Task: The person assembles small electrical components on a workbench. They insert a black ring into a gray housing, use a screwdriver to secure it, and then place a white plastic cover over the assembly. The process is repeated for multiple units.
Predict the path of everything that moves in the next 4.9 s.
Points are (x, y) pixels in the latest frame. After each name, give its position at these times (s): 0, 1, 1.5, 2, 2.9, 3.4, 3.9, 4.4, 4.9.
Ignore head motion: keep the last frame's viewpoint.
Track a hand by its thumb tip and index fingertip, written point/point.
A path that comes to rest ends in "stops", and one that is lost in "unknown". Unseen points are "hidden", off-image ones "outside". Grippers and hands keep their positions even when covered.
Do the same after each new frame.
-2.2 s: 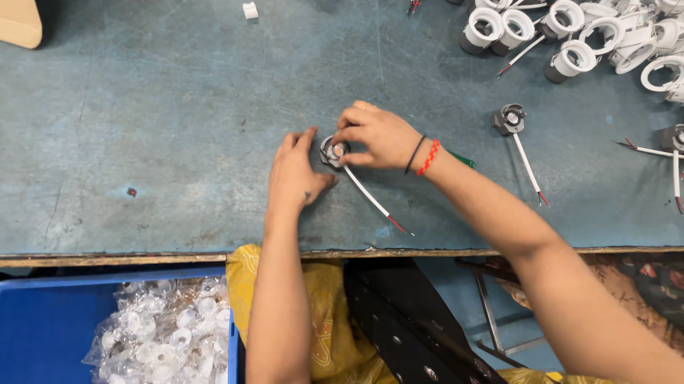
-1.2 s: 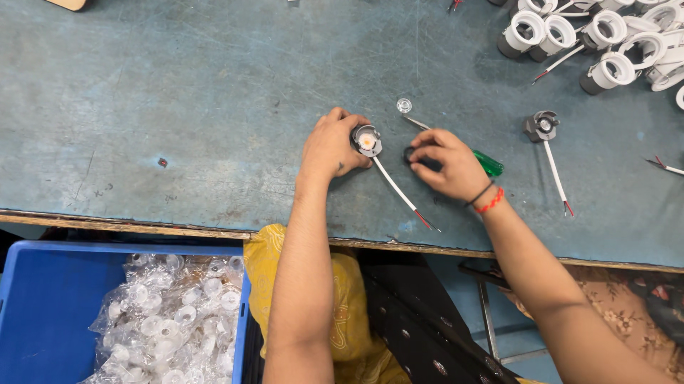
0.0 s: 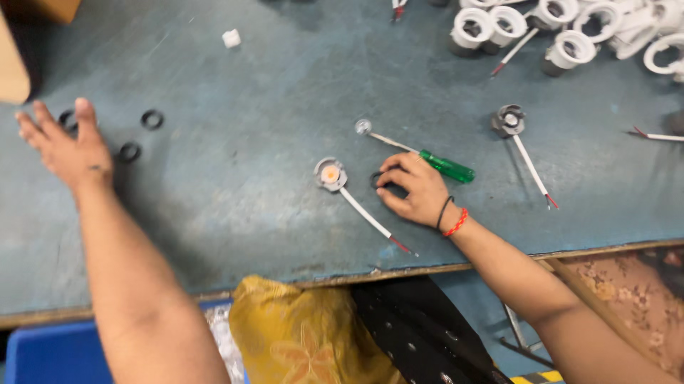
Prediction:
green-handled screwdriver: (425, 157) (425, 157) (470, 153) (448, 147) stops
black ring: (381, 180) (385, 175) (445, 155) (436, 158) (378, 176) (332, 184) stops
black ring: (69, 121) (307, 123) (319, 127) (326, 135) (316, 138) stops
clear round lens: hidden (314, 99) (314, 99) (343, 103) (332, 105) stops
clear round lens: hidden (298, 109) (297, 109) (336, 123) (325, 125) stops
left hand: (91, 104)/(41, 106) (286, 129)/(288, 119) (289, 126)/(281, 104) (313, 93)/(327, 79) (337, 200)/(334, 157) (336, 206)/(329, 149) (335, 206)/(327, 145) (336, 208)/(325, 142) (337, 207)/(320, 139)
right hand: (381, 193)/(383, 186) (385, 186)/(389, 179) (435, 154)/(438, 153) (426, 159)/(429, 156) (379, 187)/(380, 180) (341, 195)/(337, 186) (347, 191)/(336, 178) (342, 192)/(335, 179) (341, 190)/(327, 171)

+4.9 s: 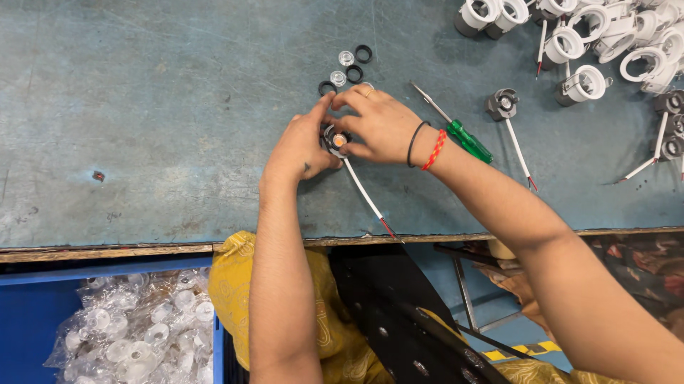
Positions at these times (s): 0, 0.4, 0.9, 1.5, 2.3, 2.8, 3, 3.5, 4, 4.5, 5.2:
right hand: (346, 150)/(335, 128) (350, 150)/(338, 134) (340, 150)/(338, 131) (339, 150)/(339, 130) (357, 146)/(345, 133) (354, 144)/(346, 135) (353, 144)/(351, 130) (339, 143)/(356, 122) (340, 143)/(351, 121) (342, 142)/(347, 121) (352, 139)/(343, 128)

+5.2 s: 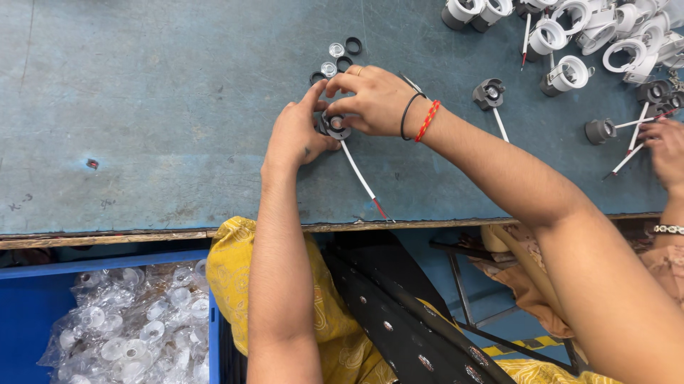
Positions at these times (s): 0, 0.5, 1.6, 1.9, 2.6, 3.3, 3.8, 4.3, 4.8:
gray housing with white cable: (336, 124) (331, 120) (329, 120) (330, 115) (278, 80) (282, 72) (284, 69) (298, 57) (324, 59)
green-handled screwdriver: (440, 112) (440, 112) (440, 112) (440, 112) (382, 118) (340, 141) (341, 138) (344, 133) (348, 134)
black ring: (337, 123) (332, 117) (332, 120) (332, 115) (281, 79) (285, 72) (291, 70) hidden hidden
left hand: (337, 152)/(323, 80) (335, 150)/(323, 79) (332, 148)/(321, 79) (333, 139)/(322, 94) (236, 60)/(263, 32) (260, 52)/(266, 21) (270, 48)/(273, 23) (292, 49)/(294, 23) (331, 54)/(329, 28)
right hand: (347, 128)/(337, 117) (333, 129)/(346, 109) (335, 124)/(335, 112) (341, 114)/(347, 99) (377, 116)/(362, 104) (341, 147)/(328, 136) (338, 145)/(329, 132) (338, 136)/(321, 134) (342, 133)/(326, 141)

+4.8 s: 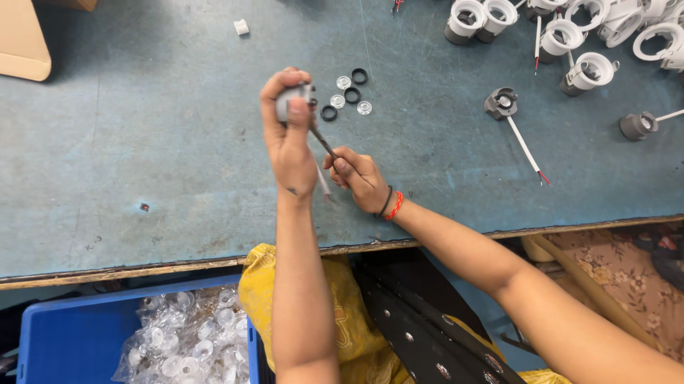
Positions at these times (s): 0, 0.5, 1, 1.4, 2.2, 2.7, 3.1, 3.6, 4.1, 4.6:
gray housing with white cable: (295, 102) (293, 100) (277, 114) (263, 115) (275, 107) (297, 116) (266, 116) (281, 120) (330, 137) (330, 131)
green-handled screwdriver: (336, 159) (332, 157) (330, 153) (332, 160) (327, 161) (333, 163) (343, 150) (440, 114) (436, 119) (436, 119)
black ring: hidden hidden (283, 114) (265, 115) hidden hidden (269, 117) (284, 120) (332, 137) (386, 116)
left hand: (298, 98)/(297, 76) (295, 98)/(295, 77) (260, 106)/(267, 85) (231, 110)/(244, 85) (266, 98)/(274, 84) (302, 110)/(305, 94) (233, 116)/(250, 89) (248, 115)/(270, 94) (311, 117)/(332, 111) (310, 118)/(329, 105)
right hand: (336, 158)/(325, 166) (334, 157)/(322, 166) (335, 150)/(322, 162) (332, 160)/(327, 169) (325, 158)/(321, 167) (334, 165)/(325, 174) (345, 154)/(334, 163) (410, 110)/(412, 99) (339, 146)/(336, 127) (339, 144)/(340, 122)

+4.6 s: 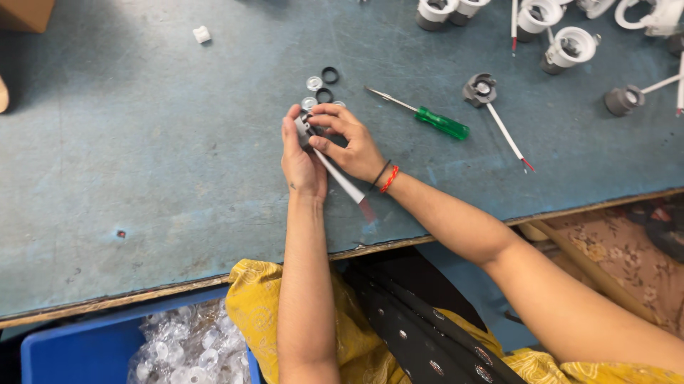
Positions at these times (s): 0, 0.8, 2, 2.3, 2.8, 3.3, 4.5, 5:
gray housing with white cable: (307, 131) (441, 72) (455, 70) stops
black ring: (363, 110) (443, 70) (457, 69) stops
black ring: (329, 75) (329, 75) (311, 92) (318, 88) (324, 88) (326, 90) (336, 96) (334, 96)
left hand: (281, 122)/(301, 104) (247, 122)/(279, 102) (302, 137)/(296, 133) (306, 136)/(297, 128) (310, 134)/(301, 131) (312, 126)/(298, 127) (307, 139)/(298, 138) (307, 139)/(299, 136)
right hand: (314, 146)/(312, 123) (434, 88)/(441, 62) (325, 94)/(317, 86) (316, 103)/(318, 95) (319, 103)/(322, 99) (320, 96)/(321, 89) (326, 101)/(320, 96) (323, 102)/(321, 97)

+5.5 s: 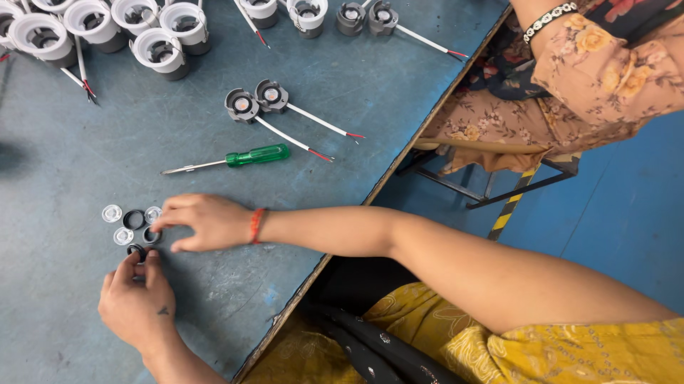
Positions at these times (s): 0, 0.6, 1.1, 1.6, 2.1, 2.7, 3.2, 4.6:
gray housing with white cable: (271, 96) (271, 96) (213, 138) (129, 279) (136, 290) (125, 292) stops
black ring: (136, 253) (120, 244) stops
left hand: (151, 257)/(140, 257) (133, 249)/(105, 238) (151, 246)/(151, 231) (73, 288)/(121, 268) (80, 299)/(138, 283) (64, 302)/(126, 283) (70, 303)/(127, 282) (75, 305)/(124, 280)
right hand: (170, 251)/(153, 231) (309, 117)/(302, 110) (225, 164)/(212, 121) (147, 289)/(130, 281) (150, 297)/(149, 291) (140, 301)/(119, 274) (139, 301)/(125, 283) (136, 301)/(120, 286)

